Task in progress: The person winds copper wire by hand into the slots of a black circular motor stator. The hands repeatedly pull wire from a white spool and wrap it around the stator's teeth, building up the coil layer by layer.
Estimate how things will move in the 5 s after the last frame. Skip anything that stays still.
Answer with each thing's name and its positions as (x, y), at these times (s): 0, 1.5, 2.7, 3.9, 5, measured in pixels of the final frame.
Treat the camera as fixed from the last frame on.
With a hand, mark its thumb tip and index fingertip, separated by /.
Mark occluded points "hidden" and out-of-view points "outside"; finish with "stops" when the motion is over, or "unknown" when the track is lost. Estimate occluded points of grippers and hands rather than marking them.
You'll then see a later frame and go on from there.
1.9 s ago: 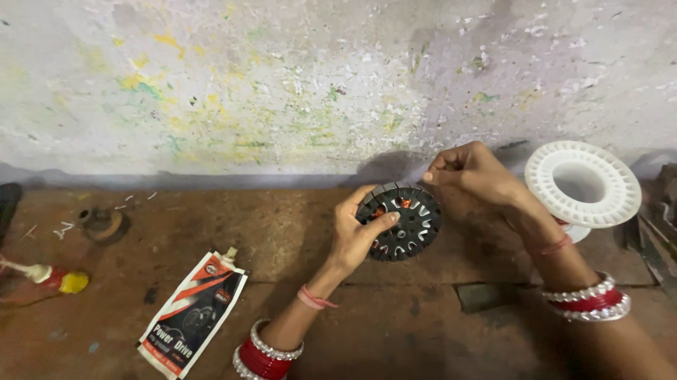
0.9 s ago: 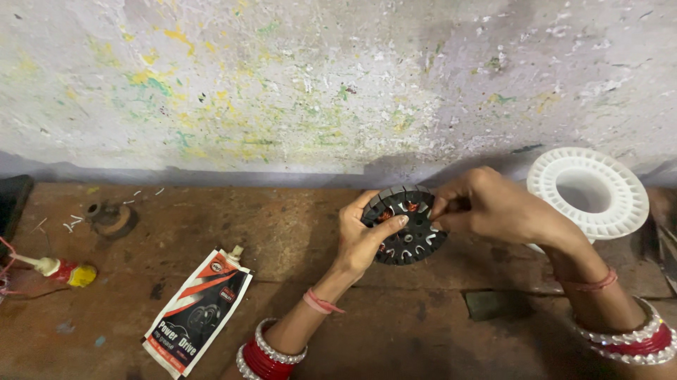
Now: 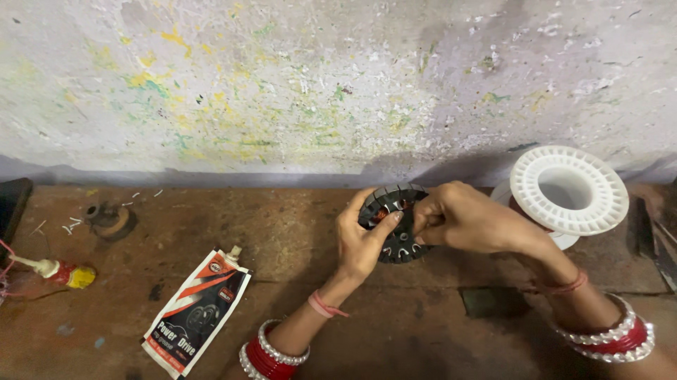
white spool of copper wire: (564, 196) (573, 212) (598, 201) stops
thin copper wire strand: (415, 239) hidden (400, 179) (408, 181) (428, 167)
left hand: (396, 214)/(389, 192) (417, 235)/(412, 226) (409, 221)/(405, 213) (401, 221)/(391, 190) (400, 220)/(391, 192)
right hand: (422, 243)/(416, 236) (535, 203)/(550, 130) (407, 175)/(412, 171) (408, 191)/(405, 189) (436, 166)/(440, 168)

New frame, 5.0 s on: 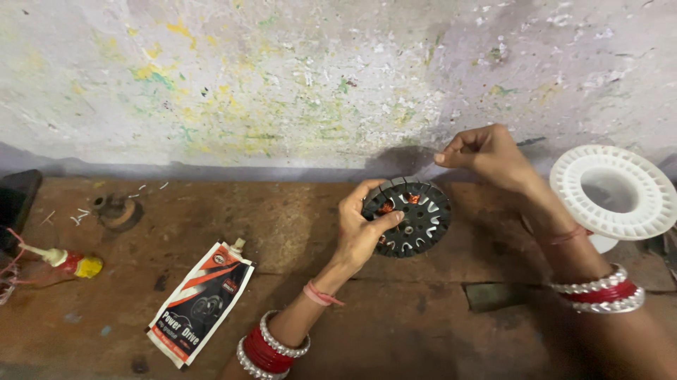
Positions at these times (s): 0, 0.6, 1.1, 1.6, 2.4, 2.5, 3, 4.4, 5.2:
thin copper wire strand: (431, 161) (438, 205) (426, 222) (416, 225) (437, 204) (433, 194) (395, 175) (403, 175) (414, 174)
left hand: (401, 214)/(393, 186) (401, 213)/(392, 186) (402, 211)/(392, 187) (401, 208)/(390, 187) (417, 226)/(410, 212) (411, 217)/(404, 208) (400, 209)/(390, 212) (404, 209)/(394, 188) (401, 209)/(392, 193)
right hand: (438, 160)/(442, 162) (450, 206)/(435, 196) (430, 226)/(421, 217) (423, 229)/(411, 220) (444, 208)/(430, 192) (440, 197)/(429, 182) (405, 171)/(403, 161) (403, 190)/(400, 189) (418, 185)/(415, 183)

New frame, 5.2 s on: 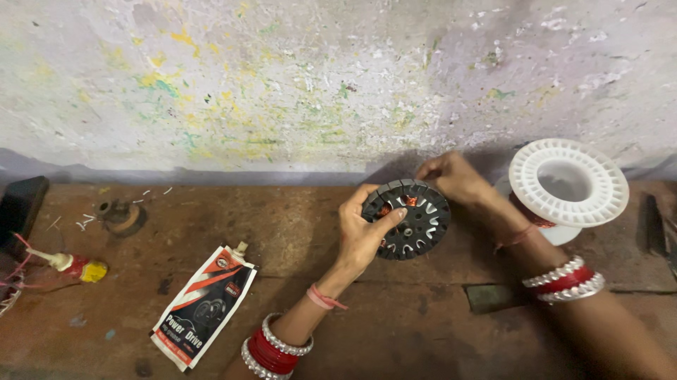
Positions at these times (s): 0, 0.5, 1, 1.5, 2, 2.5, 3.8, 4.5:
white spool of copper wire: (565, 189) (565, 189) (565, 189) (565, 189) (565, 189) (542, 199) (581, 183) (581, 183)
thin copper wire strand: (416, 177) (431, 176) (431, 211) (424, 223) hidden hidden (439, 218) (394, 172)
left hand: (403, 212)/(394, 195) (403, 211)/(395, 196) (403, 211)/(392, 195) (402, 210)/(392, 193) (404, 228)/(414, 212) (423, 237)/(416, 224) (411, 221)/(403, 216) (403, 213)/(396, 213)
right hand: (419, 188)/(417, 186) (439, 178)/(431, 174) (436, 215)/(427, 208) (429, 223)/(419, 219) (433, 218)/(424, 213) (512, 188)/(524, 126) (451, 211)/(433, 207) (400, 170)/(402, 166)

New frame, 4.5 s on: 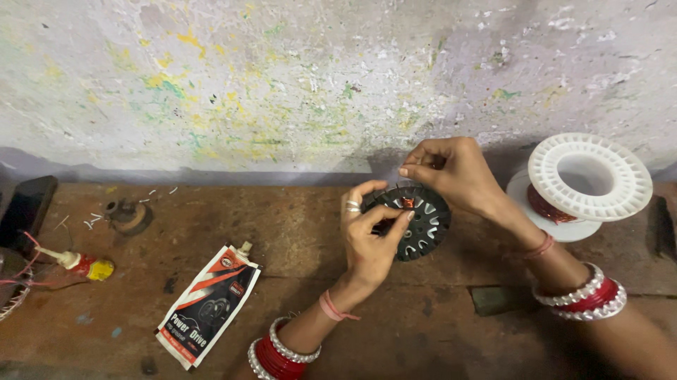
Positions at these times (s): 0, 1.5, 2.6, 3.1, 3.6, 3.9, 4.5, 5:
thin copper wire strand: (399, 173) (406, 181) (424, 173) (434, 180) (435, 203) (435, 223) (425, 234) hidden
left hand: (409, 215)/(401, 215) (407, 212)/(396, 190) (403, 205)/(402, 193) (404, 206)/(401, 191) (404, 205)/(401, 192) (403, 206)/(400, 193) (402, 205)/(396, 193) (406, 227)/(417, 215)
right hand: (405, 172)/(407, 167) (405, 197)/(403, 194) (431, 175)/(433, 177) (444, 181)/(438, 180) (441, 207)/(437, 201) (442, 226)/(433, 222) (432, 237)/(426, 234) (442, 225)/(429, 218)

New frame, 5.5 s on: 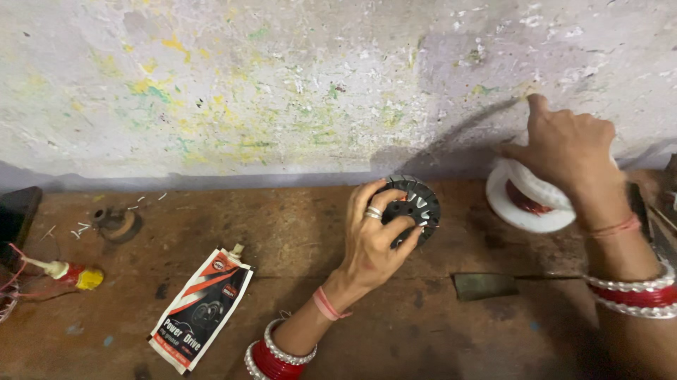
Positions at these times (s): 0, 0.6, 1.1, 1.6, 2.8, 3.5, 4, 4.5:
white spool of copper wire: (537, 185) (573, 206) (600, 192) stops
left hand: (419, 230)/(410, 223) (415, 228)/(407, 223) (409, 221)/(401, 215) (397, 209)/(388, 212) (408, 215)/(398, 206) (402, 211)/(386, 212) (397, 207)/(380, 200) (397, 215)/(390, 181)
right hand: (497, 157)/(536, 114) (535, 193)/(552, 117) (451, 215)/(434, 188) (402, 168)/(402, 166) (394, 169)/(400, 170) (396, 170)/(401, 170) (402, 188)/(400, 190) (394, 188)/(400, 193)

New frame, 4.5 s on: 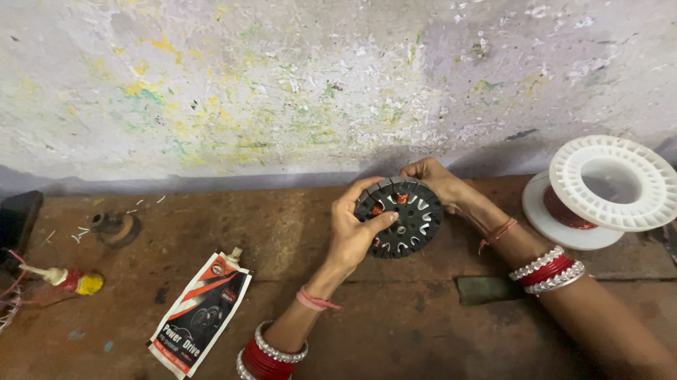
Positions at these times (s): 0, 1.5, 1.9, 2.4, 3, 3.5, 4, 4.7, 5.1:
thin copper wire strand: (401, 174) (422, 177) (423, 219) (411, 225) (406, 229) (406, 215) hidden hidden (435, 192)
left hand: (396, 216)/(388, 182) (395, 215)/(387, 188) (396, 213)/(388, 188) (393, 213)/(381, 187) (388, 212)/(398, 198) (405, 228)/(399, 208) (219, 80)/(82, 50) (414, 207)/(398, 182) (408, 207)/(395, 206)
right hand: (394, 189)/(400, 193) (427, 179)/(423, 179) (432, 225)/(414, 217) (420, 228)/(407, 223) (419, 231)/(402, 222) (414, 217)/(406, 204) (405, 215)/(393, 180) (409, 200)/(404, 181) (438, 192)/(431, 186)

